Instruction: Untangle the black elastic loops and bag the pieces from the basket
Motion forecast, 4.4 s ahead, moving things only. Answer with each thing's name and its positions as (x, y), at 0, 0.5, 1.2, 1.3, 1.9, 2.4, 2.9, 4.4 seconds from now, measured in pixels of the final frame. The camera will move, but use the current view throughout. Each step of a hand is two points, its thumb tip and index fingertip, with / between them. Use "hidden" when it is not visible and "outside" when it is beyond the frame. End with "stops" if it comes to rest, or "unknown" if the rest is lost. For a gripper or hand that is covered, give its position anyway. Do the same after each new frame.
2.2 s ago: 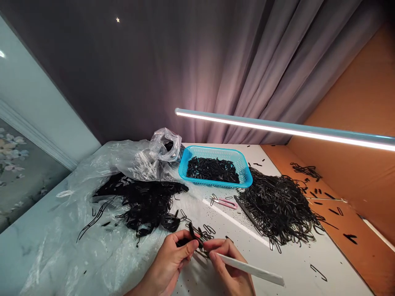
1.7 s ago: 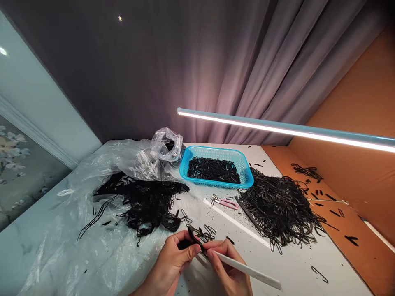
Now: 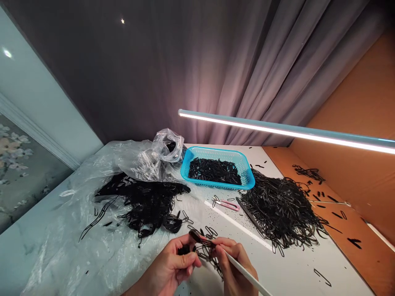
white craft knife: (242, 270) (256, 272) (247, 265) (250, 268) (256, 277) (250, 266) (249, 272) (255, 272)
small bunch of black elastic loops: (206, 246) (205, 248) (203, 248) (204, 249) (207, 254) (205, 247) (204, 245) (207, 257)
handful of short black pieces: (183, 249) (179, 250) (171, 255) (173, 254) (188, 265) (188, 247) (188, 248) (185, 259)
left hand: (200, 253)/(201, 240) (194, 250)/(190, 245) (189, 252)/(186, 244) (191, 251)/(186, 245) (198, 238)/(203, 253) (205, 243)/(199, 247) (206, 244)/(200, 247) (198, 238)/(195, 241)
right hand: (219, 247)/(215, 250) (223, 247)/(220, 253) (215, 247)/(211, 256) (217, 247)/(214, 256) (217, 259)/(212, 263) (217, 249)/(213, 258) (214, 250)/(211, 258) (218, 255)/(217, 267)

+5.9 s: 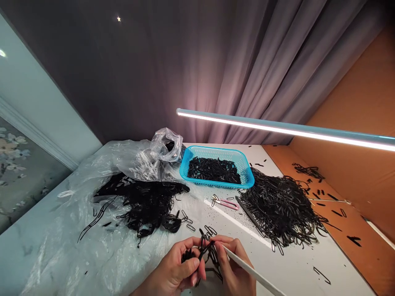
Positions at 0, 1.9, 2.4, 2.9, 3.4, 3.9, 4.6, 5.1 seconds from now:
white craft knife: (252, 272) hidden (244, 289) (237, 294) (235, 284) (313, 215) (226, 268) (213, 262)
small bunch of black elastic loops: (209, 250) hidden (206, 249) (208, 254) (211, 258) (292, 208) hidden hidden
handful of short black pieces: (188, 257) (164, 245) (165, 243) (186, 239) (172, 228) (170, 238) (190, 256) (155, 229)
left hand: (204, 259)/(207, 247) (173, 218)/(168, 242) (179, 218)/(175, 242) (203, 233)/(203, 237) (181, 216)/(180, 220) (181, 212)/(180, 229) (207, 234)/(208, 247) (166, 209)/(159, 228)

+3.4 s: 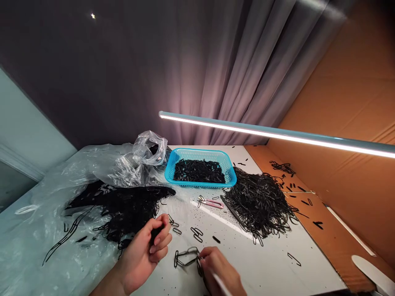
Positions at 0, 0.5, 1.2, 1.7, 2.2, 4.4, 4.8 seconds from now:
white craft knife: (219, 282) (285, 207) (211, 268) (199, 264) (188, 261) (242, 241) (210, 259)
small bunch of black elastic loops: (196, 260) (268, 203) hidden hidden hidden hidden hidden
handful of short black pieces: (156, 235) (154, 246) (174, 261) (137, 238) (133, 232) (111, 243) (146, 232)
left hand: (165, 221)/(165, 226) (165, 217)/(164, 235) (191, 237)/(193, 249) (149, 215)/(142, 237) (154, 220)/(153, 228) (130, 248)/(127, 240) (183, 209)/(187, 209)
right hand: (207, 257)/(203, 262) (263, 197)/(266, 204) (196, 253)/(199, 255) unknown

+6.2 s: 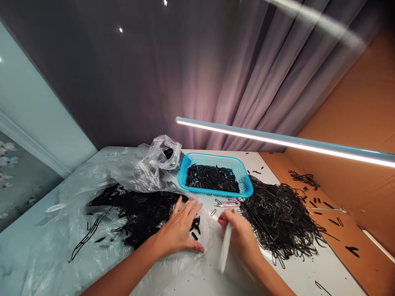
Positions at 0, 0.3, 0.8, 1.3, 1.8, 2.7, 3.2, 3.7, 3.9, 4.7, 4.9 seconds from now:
white craft knife: (226, 244) (259, 233) (196, 278) (208, 283) (255, 280) (250, 271) (251, 274) (252, 284) (292, 266) (251, 286) (228, 292)
single short black piece: hidden hidden hidden hidden (198, 247) (206, 247) (205, 249) (195, 243) (192, 243) (201, 246) (203, 249)
left hand: (204, 251)/(204, 205) (164, 222)/(173, 214) (157, 240)/(159, 243) (152, 241)/(156, 235) (199, 252)/(201, 238) (211, 252)/(209, 246) (209, 255)/(206, 240) (198, 242)/(199, 241) (193, 241)/(194, 232) (206, 252)/(206, 239) (210, 258)/(209, 243)
right hand: (224, 222)/(223, 227) (262, 217)/(262, 221) (189, 264)/(189, 263) (195, 254)/(199, 261) (224, 250)/(220, 246) (216, 252)/(219, 260) (216, 251)/(214, 259) (231, 251)/(229, 254) (259, 231)/(260, 237) (223, 258)/(221, 266) (217, 270)/(212, 275)

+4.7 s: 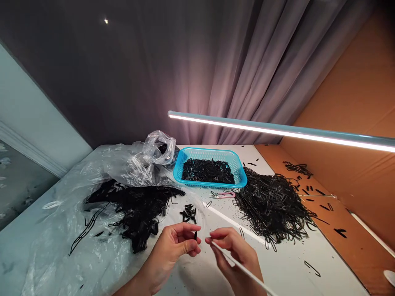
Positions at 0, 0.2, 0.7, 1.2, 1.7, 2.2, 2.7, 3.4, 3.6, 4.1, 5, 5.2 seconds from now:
white craft knife: (242, 268) (220, 275) (216, 272) (217, 272) (225, 272) (220, 272) (219, 270) (217, 275) (217, 275) (216, 274) (223, 245) (223, 245)
single short black piece: (196, 235) (198, 238) (199, 240) (200, 240) (198, 238) (199, 240) (200, 240) (195, 243) (195, 243) (196, 241) hidden hidden
left hand: (200, 240)/(201, 229) (204, 245)/(203, 232) (204, 249)/(205, 234) (203, 246)/(205, 235) (203, 247)/(202, 238) (200, 246)/(203, 235) (203, 245)/(202, 240) (202, 240)/(194, 242) (201, 241)/(195, 243) (202, 243)/(194, 244) (155, 179)/(159, 179) (151, 152)/(154, 148)
right hand: (216, 245)/(214, 252) (210, 256)/(205, 260) (209, 257)/(201, 247) (209, 255)/(201, 238) (209, 252)/(204, 249) (210, 258)/(203, 255) (207, 251)/(201, 239) (205, 260)/(199, 253) (206, 259)/(200, 256) (209, 254)/(204, 240) (245, 203)/(238, 198) (235, 173)/(238, 163)

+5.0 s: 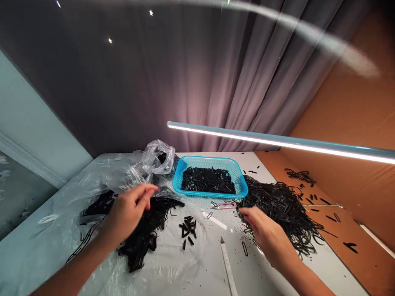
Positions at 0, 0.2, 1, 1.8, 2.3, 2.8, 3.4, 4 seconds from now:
blue plastic basket: (210, 178) (208, 176) (238, 197) stops
small clear plastic bag of black pieces: (159, 158) (159, 158) (175, 163) (176, 164) (179, 168) (177, 167) (176, 167) (170, 171)
left hand: (154, 191)/(158, 190) (150, 162)/(153, 158) (169, 162)/(172, 148) (167, 174)/(170, 156) (170, 172)/(174, 156) (169, 172)/(170, 156) (166, 169)/(169, 154) (157, 168)/(170, 157)
right hand: (246, 215)/(239, 209) (236, 183)/(238, 172) (277, 191)/(270, 182) (243, 220)/(228, 193) (222, 212)/(209, 192) (218, 211)/(213, 208) (228, 203)/(221, 194) (180, 167)/(178, 170)

